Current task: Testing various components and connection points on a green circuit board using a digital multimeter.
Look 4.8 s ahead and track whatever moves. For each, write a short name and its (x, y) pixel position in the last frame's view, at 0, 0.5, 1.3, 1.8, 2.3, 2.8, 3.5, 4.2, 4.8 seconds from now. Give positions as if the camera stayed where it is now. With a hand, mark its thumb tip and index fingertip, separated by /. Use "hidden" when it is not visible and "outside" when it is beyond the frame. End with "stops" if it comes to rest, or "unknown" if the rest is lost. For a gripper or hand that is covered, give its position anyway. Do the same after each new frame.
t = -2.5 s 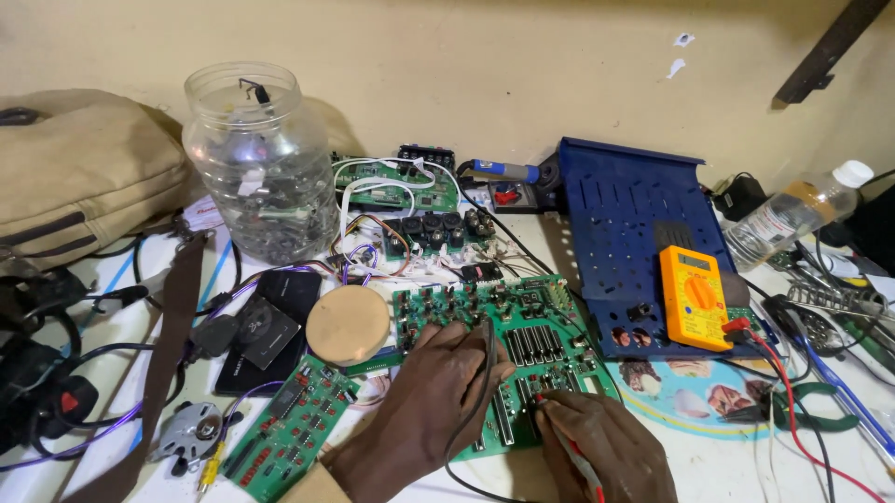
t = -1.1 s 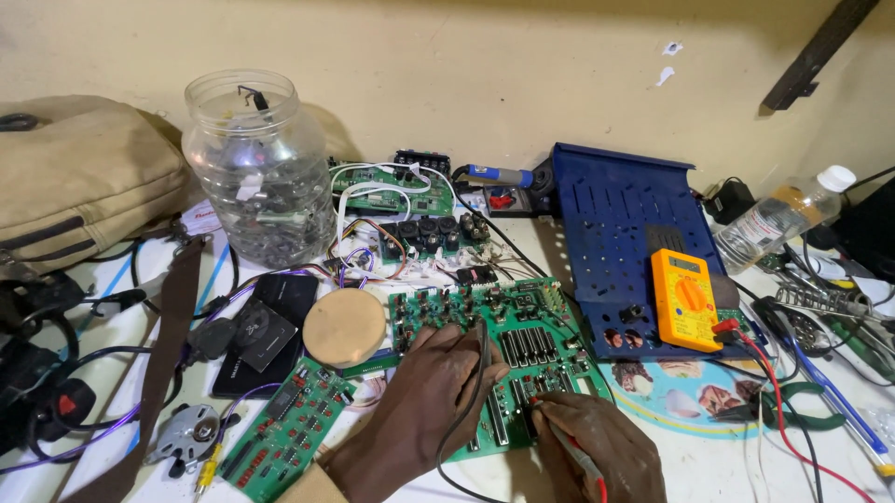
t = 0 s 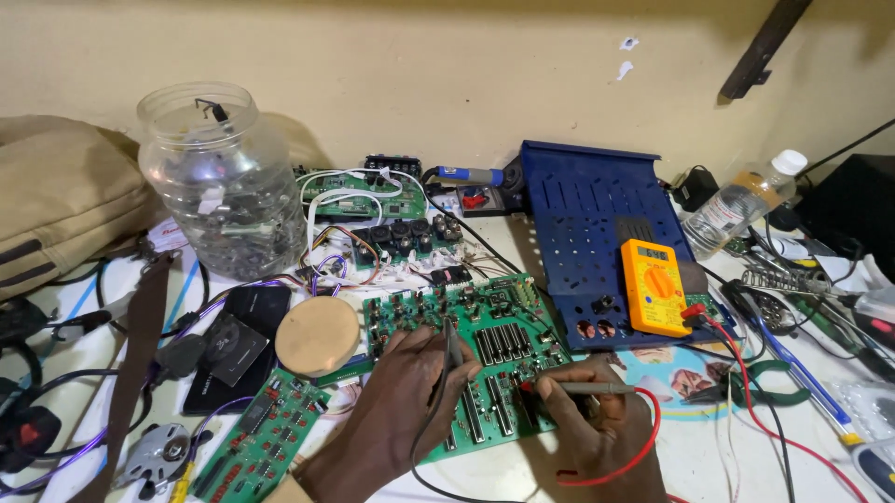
red-tipped multimeter probe: (578, 387) (573, 387) (570, 391) (572, 384) (573, 385) (574, 386) (569, 385) (644, 393) (651, 433)
left hand: (470, 372)/(476, 371) (469, 373)/(477, 365) (469, 372)/(481, 360) (470, 373)/(481, 351) (471, 372)/(481, 359) (471, 372)/(482, 355) (472, 370)/(479, 359) (474, 365)/(466, 379) (474, 362)/(464, 380)
right hand: (546, 382)/(542, 387) (545, 382)/(540, 386) (540, 380)/(535, 385) (543, 378)/(536, 376) (541, 377)/(537, 382) (541, 377)/(538, 381) (536, 377)/(533, 380) (607, 392)/(594, 395) unknown

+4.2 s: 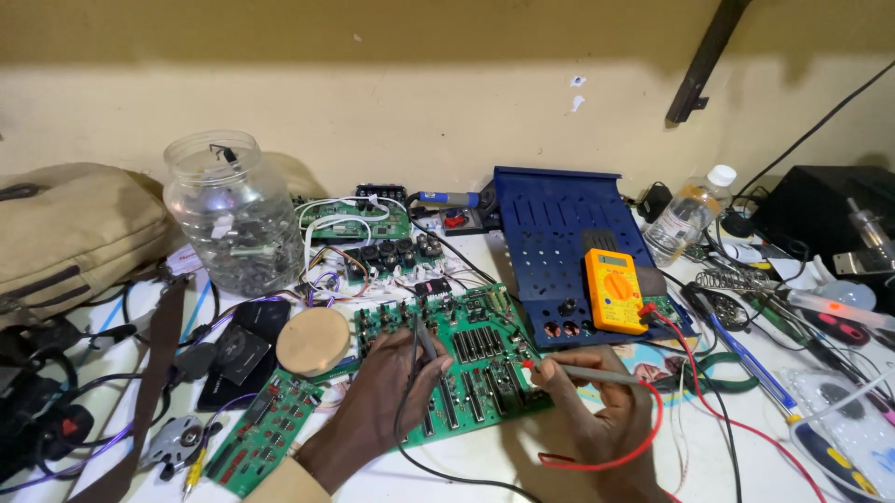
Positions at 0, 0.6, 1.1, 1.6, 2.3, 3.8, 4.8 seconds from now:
red-tipped multimeter probe: (582, 372) (585, 403) (588, 434) (520, 357) (534, 361) (518, 367) (584, 338)

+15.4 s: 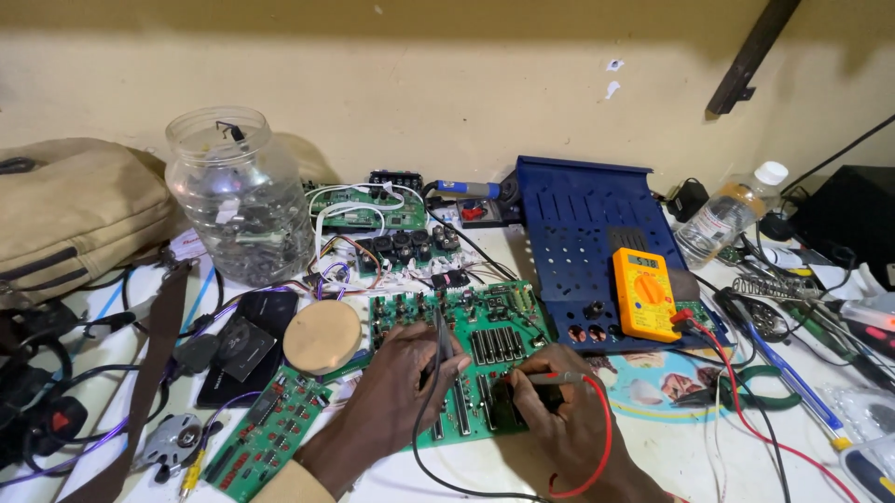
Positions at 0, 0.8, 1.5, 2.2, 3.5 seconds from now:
red-tipped multimeter probe: (545, 377) (564, 388) (592, 373) (600, 386) (597, 388)
right hand: (513, 377)/(514, 386) (530, 386)/(525, 385) (561, 371)/(556, 374) (562, 387)/(554, 394) (565, 385)/(553, 395)

